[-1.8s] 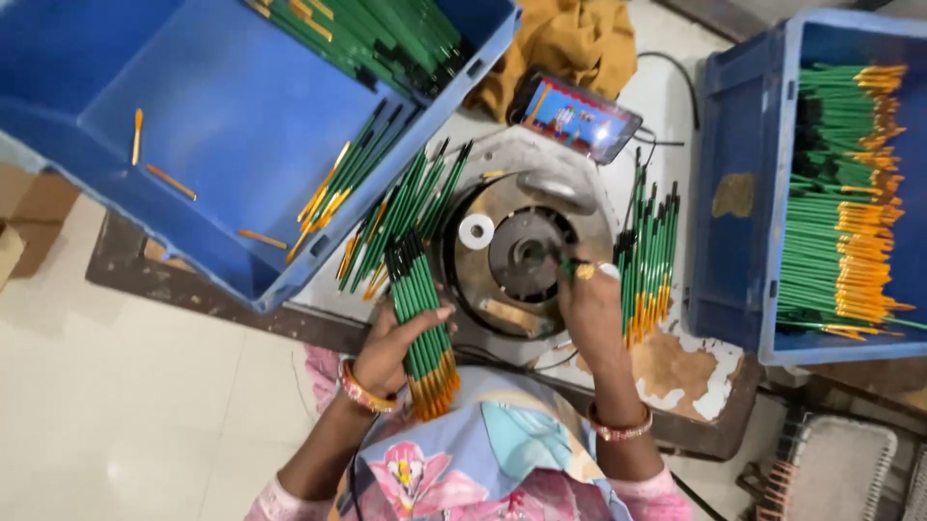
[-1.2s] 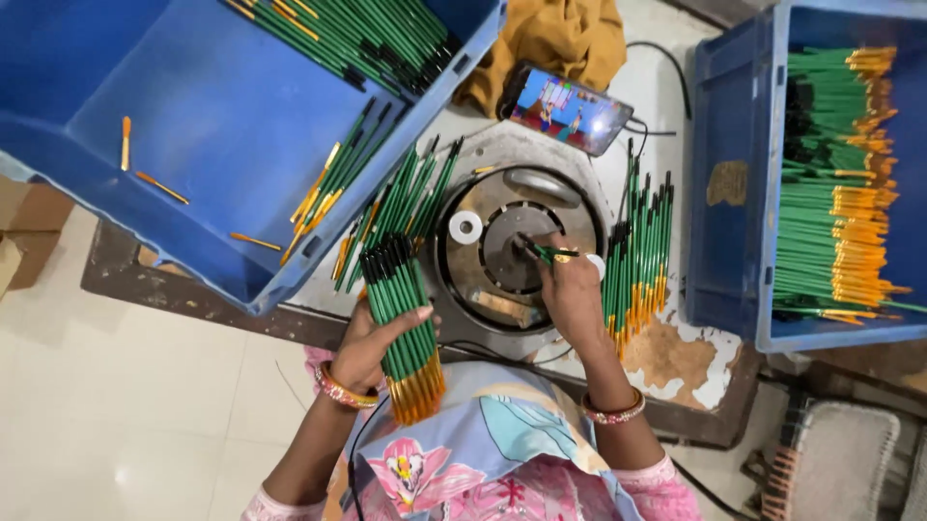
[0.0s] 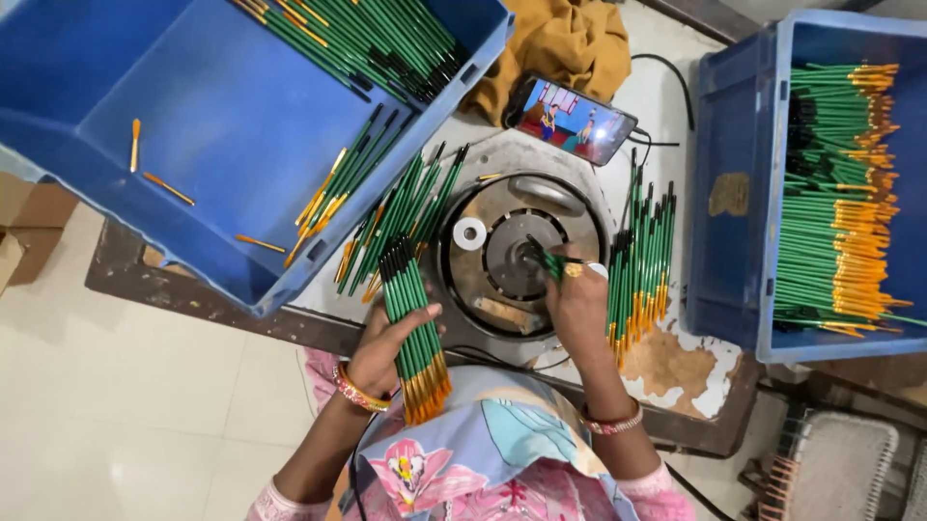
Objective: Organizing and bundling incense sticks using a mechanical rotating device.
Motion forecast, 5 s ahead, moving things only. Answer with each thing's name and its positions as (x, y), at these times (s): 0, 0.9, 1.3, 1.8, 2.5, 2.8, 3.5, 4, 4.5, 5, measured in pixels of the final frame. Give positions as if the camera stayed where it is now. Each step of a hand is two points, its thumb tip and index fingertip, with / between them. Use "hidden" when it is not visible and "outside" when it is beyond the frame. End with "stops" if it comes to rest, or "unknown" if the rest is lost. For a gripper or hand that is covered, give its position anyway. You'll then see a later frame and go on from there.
large bundle of green paintbrushes: (413, 330) (420, 333) (425, 324) (417, 336) (418, 335) (412, 327) (426, 340) (423, 333) (421, 325) (434, 333)
small bunch of green paintbrushes: (550, 262) (669, 284) (556, 262) (544, 261) (630, 325) (536, 265) (574, 310) (602, 289) (549, 264) (546, 318)
left hand: (432, 309)/(427, 290) (444, 320)/(441, 299) (443, 313)/(438, 302) (437, 326)/(436, 313) (437, 325)/(435, 303) (435, 313)/(429, 301) (453, 344)/(449, 327) (445, 328)/(444, 306) (444, 307)/(438, 298) (465, 352)/(465, 334)
right hand: (548, 275)/(551, 253) (638, 283)/(637, 282) (560, 276)/(561, 260) (546, 275)/(546, 250) (594, 304)/(604, 288) (549, 282)/(551, 260) (532, 296)/(537, 279) (586, 294)/(598, 274) (545, 277)/(557, 258) (530, 320)/(532, 293)

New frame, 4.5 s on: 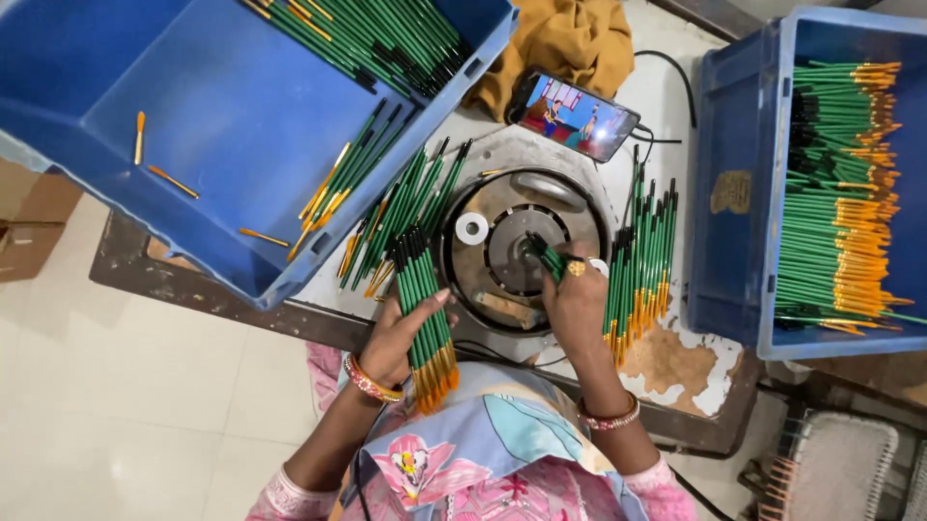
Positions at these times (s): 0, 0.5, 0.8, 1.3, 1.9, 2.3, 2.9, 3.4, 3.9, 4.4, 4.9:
small bunch of green paintbrushes: (550, 259) (547, 312) (566, 313) (552, 263) (542, 263) (577, 306) (551, 265) (555, 258) (668, 291) (552, 272) (573, 274)
left hand: (446, 301)/(440, 292) (467, 345)/(467, 327) (469, 332)/(469, 315) (448, 300)/(447, 289) (436, 317)/(434, 303) (461, 328)/(462, 312) (442, 307)/(437, 299) (444, 320)/(442, 303) (445, 321)/(442, 303) (445, 307)/(443, 300) (450, 332)/(448, 318)
right hand: (547, 271)/(558, 253) (531, 314)/(533, 287) (544, 321)/(553, 296) (559, 271)/(560, 247) (543, 278)/(546, 250) (555, 309)/(555, 295) (556, 279)/(560, 246) (550, 275)/(556, 247) (620, 286)/(625, 277) (557, 283)/(563, 254) (548, 271)/(558, 259)

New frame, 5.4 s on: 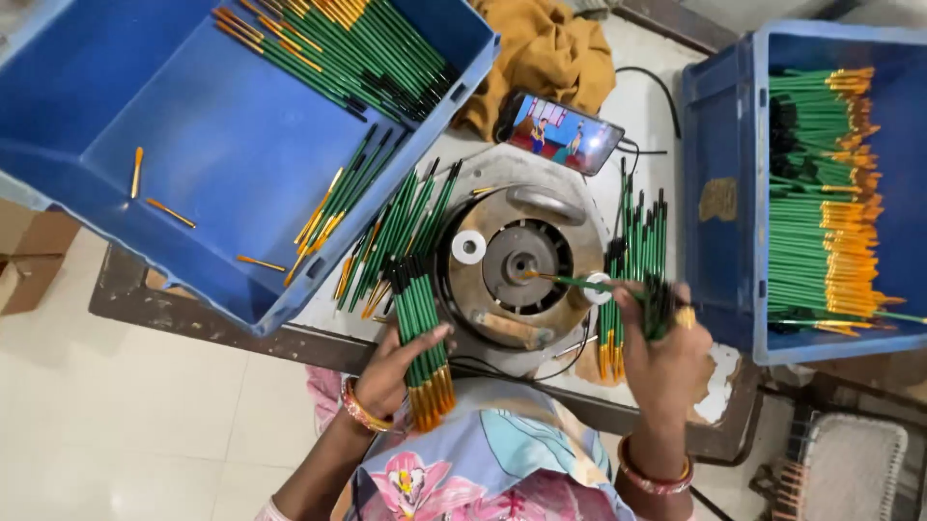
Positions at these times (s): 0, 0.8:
small bunch of green paintbrushes: (655, 307) (534, 271)
right hand: (616, 287)/(630, 281) (541, 284)/(547, 251)

